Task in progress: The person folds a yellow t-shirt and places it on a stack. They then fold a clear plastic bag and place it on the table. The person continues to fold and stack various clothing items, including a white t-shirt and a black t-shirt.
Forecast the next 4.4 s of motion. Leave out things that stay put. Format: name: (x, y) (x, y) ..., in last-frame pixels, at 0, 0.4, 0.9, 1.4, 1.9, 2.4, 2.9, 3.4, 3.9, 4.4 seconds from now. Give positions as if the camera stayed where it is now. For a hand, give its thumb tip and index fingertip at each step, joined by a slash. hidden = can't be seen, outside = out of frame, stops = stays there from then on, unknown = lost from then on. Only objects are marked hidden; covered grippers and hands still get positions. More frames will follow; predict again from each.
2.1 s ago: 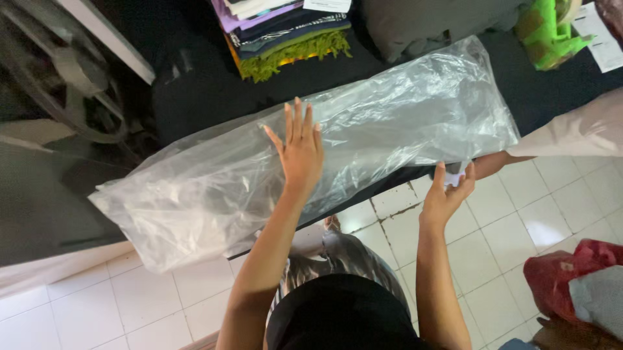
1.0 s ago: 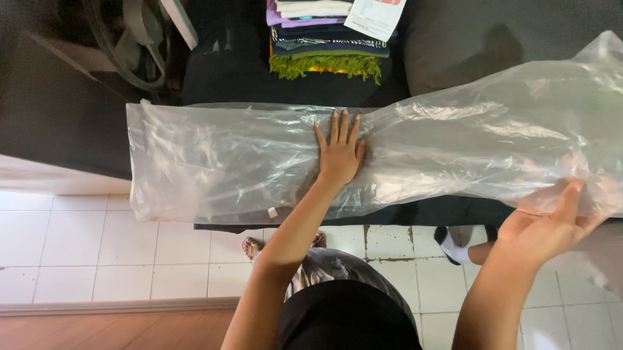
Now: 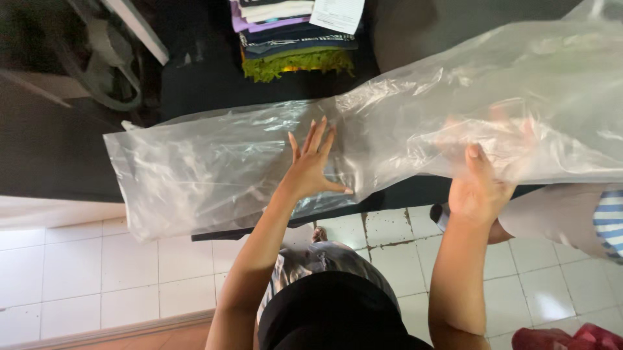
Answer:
clear plastic bag: (355, 146) (256, 155) (250, 167) (252, 164) (240, 162) (235, 151) (236, 146) (235, 142) (253, 155) (245, 162)
left hand: (350, 196)/(332, 128) (153, 187)/(149, 178) (128, 204)/(166, 188) (176, 181)/(149, 172) (330, 134)/(343, 117) (324, 133)/(337, 115) (324, 133)/(337, 115) (328, 131)/(341, 115) (339, 127)/(346, 98) (321, 134)/(322, 106)
right hand: (470, 152)/(526, 118) (298, 197)/(266, 177) (253, 229)/(225, 189) (347, 201)/(360, 182) (360, 194)/(361, 175) (354, 194)/(358, 184) (348, 198)/(352, 191) (346, 200)/(351, 187) (367, 190)/(370, 174) (351, 199)/(342, 185)

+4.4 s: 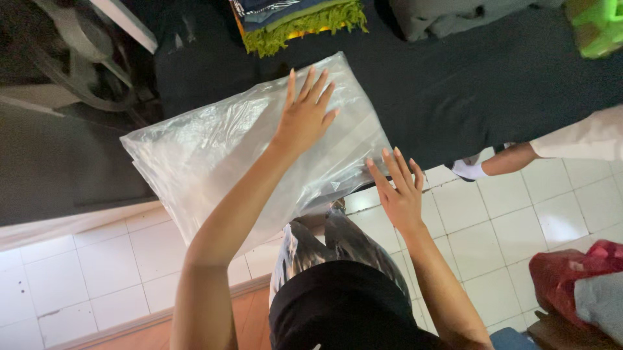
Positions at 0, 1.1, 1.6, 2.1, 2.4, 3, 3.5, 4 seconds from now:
clear plastic bag: (263, 156) (265, 154) (274, 166) (277, 166) (300, 149) (337, 137) (331, 134) (328, 134)
left hand: (337, 112)/(334, 81) (265, 187)/(230, 168) (232, 205)/(193, 193) (223, 186)/(188, 171) (234, 169)/(204, 148) (310, 105)/(289, 80) (294, 106)/(277, 84) (293, 108)/(276, 86)
right hand: (379, 177)/(370, 164) (315, 168)/(311, 124) (296, 163)/(289, 123) (348, 109)/(366, 87) (386, 99)/(390, 98) (347, 103)/(356, 70) (318, 111)/(322, 81) (317, 111)/(319, 83)

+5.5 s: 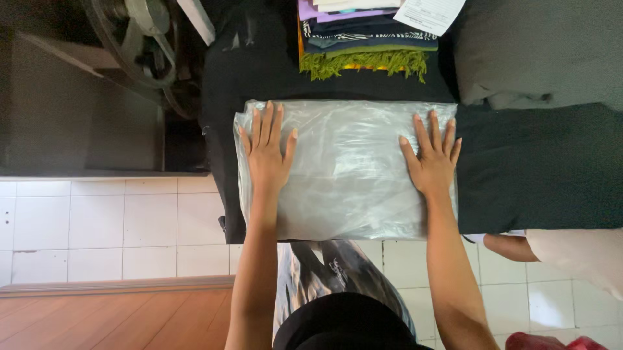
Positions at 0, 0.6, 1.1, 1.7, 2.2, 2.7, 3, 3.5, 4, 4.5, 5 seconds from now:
clear plastic bag: (348, 170) (342, 174) (350, 173) (357, 166) (372, 172) (357, 174) (331, 166) (350, 169) (345, 172) stops
left hand: (294, 133)/(279, 108) (239, 125)/(241, 102) (233, 191)/(255, 180) (268, 135)/(266, 128) (226, 190)/(245, 183) (242, 203)/(261, 186) (214, 177)/(210, 198) (242, 184)/(234, 186) (239, 166)/(234, 174) (235, 173)/(223, 178) (330, 148)/(318, 130)
right hand: (402, 142)/(415, 119) (425, 135)/(446, 111) (467, 189)/(453, 174) (464, 150)/(461, 141) (505, 192)/(497, 185) (462, 196)/(448, 180) (480, 176)/(469, 183) (464, 172)/(466, 170) (451, 154)/(455, 167) (446, 153)/(453, 168) (393, 178)/(403, 147)

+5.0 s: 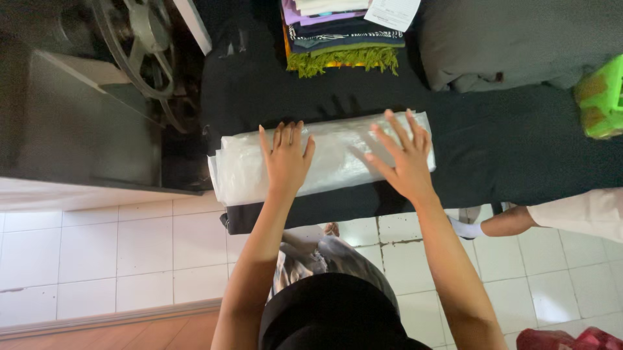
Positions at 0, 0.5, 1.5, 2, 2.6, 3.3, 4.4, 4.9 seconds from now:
clear plastic bag: (324, 157) (320, 159) (322, 158) (322, 159) (322, 158) (325, 161) (328, 161) (343, 160)
left hand: (311, 137)/(299, 121) (278, 153)/(265, 134) (281, 152)/(270, 133) (281, 152)/(269, 134) (282, 152)/(269, 134) (252, 162)/(249, 137) (239, 191)/(233, 192) (271, 200)/(255, 186)
right hand: (369, 158)/(375, 129) (358, 156)/(357, 129) (356, 157)/(357, 131) (355, 155)/(355, 130) (353, 154)/(354, 129) (368, 141)/(367, 117) (318, 153)/(321, 131) (313, 147)/(295, 130)

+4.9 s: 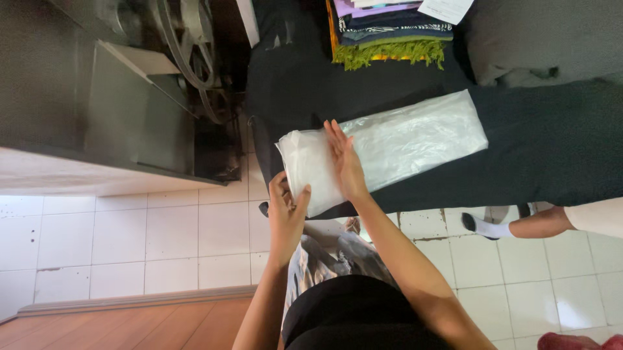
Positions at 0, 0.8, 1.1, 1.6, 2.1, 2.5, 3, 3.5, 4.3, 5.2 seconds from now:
clear plastic bag: (380, 151) (408, 137) (403, 138) (404, 138) (371, 143) (376, 138) (388, 130) (396, 124) (388, 126) (354, 140)
left hand: (306, 188)/(289, 173) (370, 159)/(373, 136) (352, 160)/(349, 142) (333, 170)/(325, 155) (327, 179)/(315, 160) (337, 171)/(325, 149) (367, 161)/(356, 131) (418, 143)/(405, 114) (415, 135)/(394, 102) (368, 137)/(368, 108)
right hand: (351, 137)/(332, 118) (400, 183)/(410, 158) (376, 174)/(383, 147) (354, 156)/(366, 124) (337, 162)/(336, 136) (362, 156)/(358, 137) (393, 139)/(387, 117) (405, 150)/(404, 127) (424, 106)/(405, 101) (386, 120)/(381, 104)

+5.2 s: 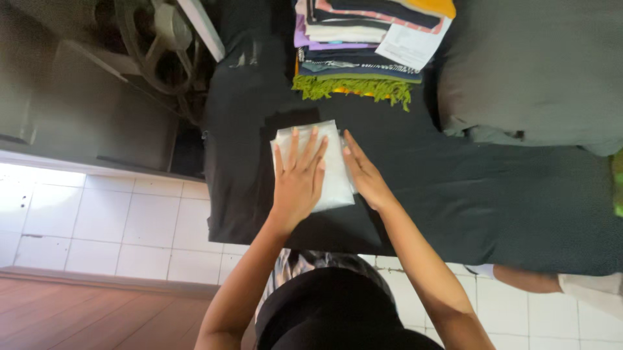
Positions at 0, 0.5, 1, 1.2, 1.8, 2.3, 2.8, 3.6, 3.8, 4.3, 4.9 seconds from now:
clear plastic bag: (314, 166) (315, 160) (314, 152) (316, 151) (317, 149) (316, 147) (316, 146) (317, 149) (316, 147) (317, 158) (280, 181)
left hand: (326, 166)/(326, 138) (314, 159)/(306, 128) (313, 155)/(308, 127) (313, 155)/(309, 127) (313, 152)/(309, 126) (314, 151)/(309, 125) (313, 150)/(308, 125) (313, 148)/(306, 123) (312, 148)/(306, 122) (289, 150)/(274, 126) (260, 157)/(262, 144)
right hand: (347, 150)/(348, 131) (331, 148)/(334, 123) (331, 146)/(332, 124) (331, 146)/(333, 124) (330, 145)/(332, 124) (329, 144)/(332, 122) (328, 146)/(332, 124) (328, 145)/(333, 122) (328, 144)/(332, 121) (340, 152)/(373, 131) (302, 179)/(312, 154)

